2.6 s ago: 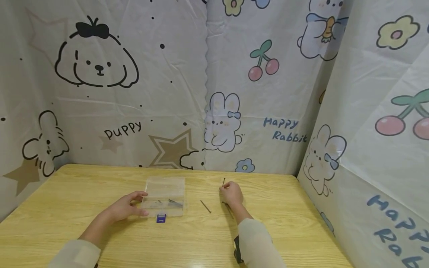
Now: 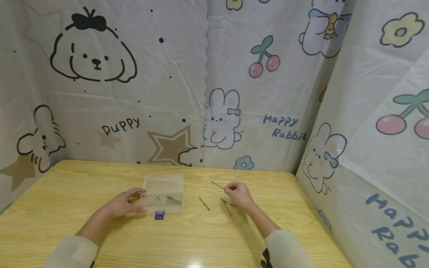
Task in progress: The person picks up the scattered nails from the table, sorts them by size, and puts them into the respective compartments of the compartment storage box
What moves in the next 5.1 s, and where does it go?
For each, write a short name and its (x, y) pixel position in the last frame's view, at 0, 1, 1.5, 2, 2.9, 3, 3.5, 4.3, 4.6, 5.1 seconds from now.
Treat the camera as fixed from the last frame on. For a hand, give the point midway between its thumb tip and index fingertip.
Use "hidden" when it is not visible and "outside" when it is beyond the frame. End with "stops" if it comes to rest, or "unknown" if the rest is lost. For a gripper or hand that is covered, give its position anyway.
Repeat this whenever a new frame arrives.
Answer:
long metal nail: (219, 185) (193, 197) (182, 203) (175, 205) (171, 206) (171, 206) (170, 207) stops
right hand: (225, 188) (201, 198) (191, 202) (184, 204) (180, 203) (180, 204) (179, 205) (184, 201) (192, 199) (208, 196)

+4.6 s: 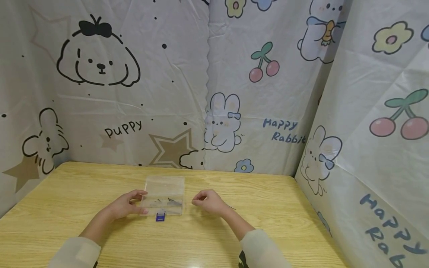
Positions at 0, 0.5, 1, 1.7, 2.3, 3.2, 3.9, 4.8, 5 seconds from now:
long metal nail: (228, 205) (228, 205) (228, 205) (228, 205) (228, 205) (225, 200) (215, 202) (198, 202) (194, 202)
right hand: (193, 200) (208, 197) (222, 197) (232, 203) (232, 205) (229, 201) (221, 202) (205, 203) (202, 203)

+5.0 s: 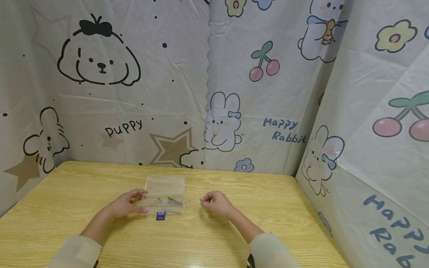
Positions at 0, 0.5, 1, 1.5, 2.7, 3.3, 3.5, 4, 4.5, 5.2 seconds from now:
long metal nail: (194, 201) (185, 203) (176, 205) (171, 207) stops
right hand: (202, 202) (192, 203) (185, 205) (179, 207) (178, 205) (179, 203) (183, 201) (197, 200) (207, 203) (209, 208)

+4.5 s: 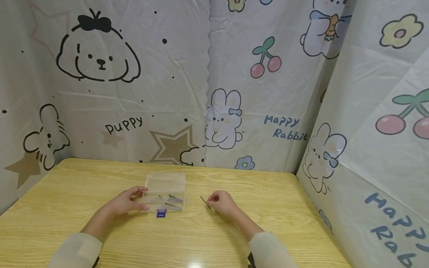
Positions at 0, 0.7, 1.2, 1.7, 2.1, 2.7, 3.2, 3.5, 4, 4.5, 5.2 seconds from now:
long metal nail: (205, 202) (204, 204) (205, 202) (202, 199) (196, 198) (187, 199) (179, 201) (176, 201) (174, 202) stops
right hand: (207, 201) (209, 205) (211, 203) (208, 199) (203, 200) (194, 199) (186, 201) (183, 201) stops

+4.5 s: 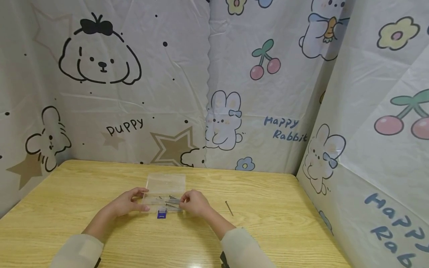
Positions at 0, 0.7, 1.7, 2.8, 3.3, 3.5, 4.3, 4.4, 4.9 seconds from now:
right hand: (181, 203) (181, 201) (200, 200) (224, 204) (229, 208) (230, 210) (232, 210) (232, 210) (227, 209)

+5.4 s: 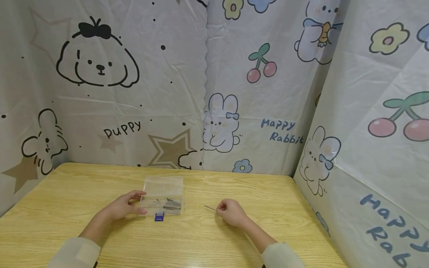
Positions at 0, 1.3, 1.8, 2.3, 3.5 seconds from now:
long metal nail: (212, 208) (194, 202) (185, 203) (176, 205) (170, 207)
right hand: (217, 209) (200, 202) (192, 203) (185, 204) (177, 206)

